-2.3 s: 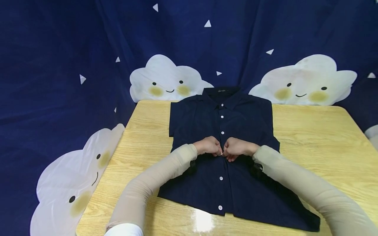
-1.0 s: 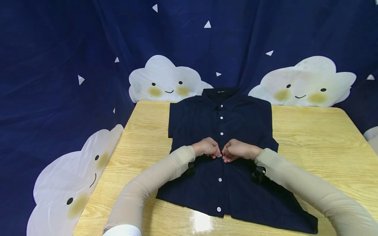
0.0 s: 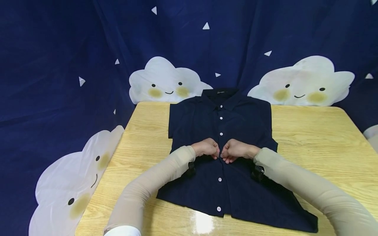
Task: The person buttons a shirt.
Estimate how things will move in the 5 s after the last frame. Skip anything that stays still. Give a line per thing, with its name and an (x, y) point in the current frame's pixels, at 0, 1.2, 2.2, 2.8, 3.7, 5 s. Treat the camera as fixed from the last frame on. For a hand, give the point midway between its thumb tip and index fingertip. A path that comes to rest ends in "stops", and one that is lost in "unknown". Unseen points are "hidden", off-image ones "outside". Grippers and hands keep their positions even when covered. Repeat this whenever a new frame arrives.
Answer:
left hand: (219, 155) (218, 156) (218, 156) (218, 156) (218, 156) (219, 170)
right hand: (224, 158) (224, 157) (224, 157) (224, 158) (225, 157) (228, 171)

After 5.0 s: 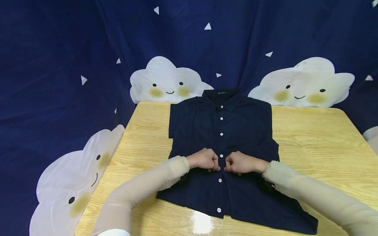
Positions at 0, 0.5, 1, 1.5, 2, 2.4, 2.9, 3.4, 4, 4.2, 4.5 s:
left hand: (219, 170) (219, 177) (220, 181) stops
right hand: (229, 171) (230, 179) (229, 185) (230, 185) (230, 185) (231, 184) stops

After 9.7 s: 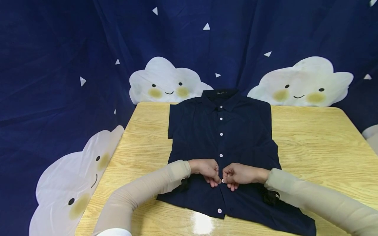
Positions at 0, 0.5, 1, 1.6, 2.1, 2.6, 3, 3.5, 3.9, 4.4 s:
left hand: (220, 183) (219, 184) (218, 194) (219, 209) (220, 214) (221, 212) (224, 210) (225, 206) stops
right hand: (227, 183) (227, 184) (230, 196) (231, 210) (235, 211) (236, 212) (232, 213) (231, 209) stops

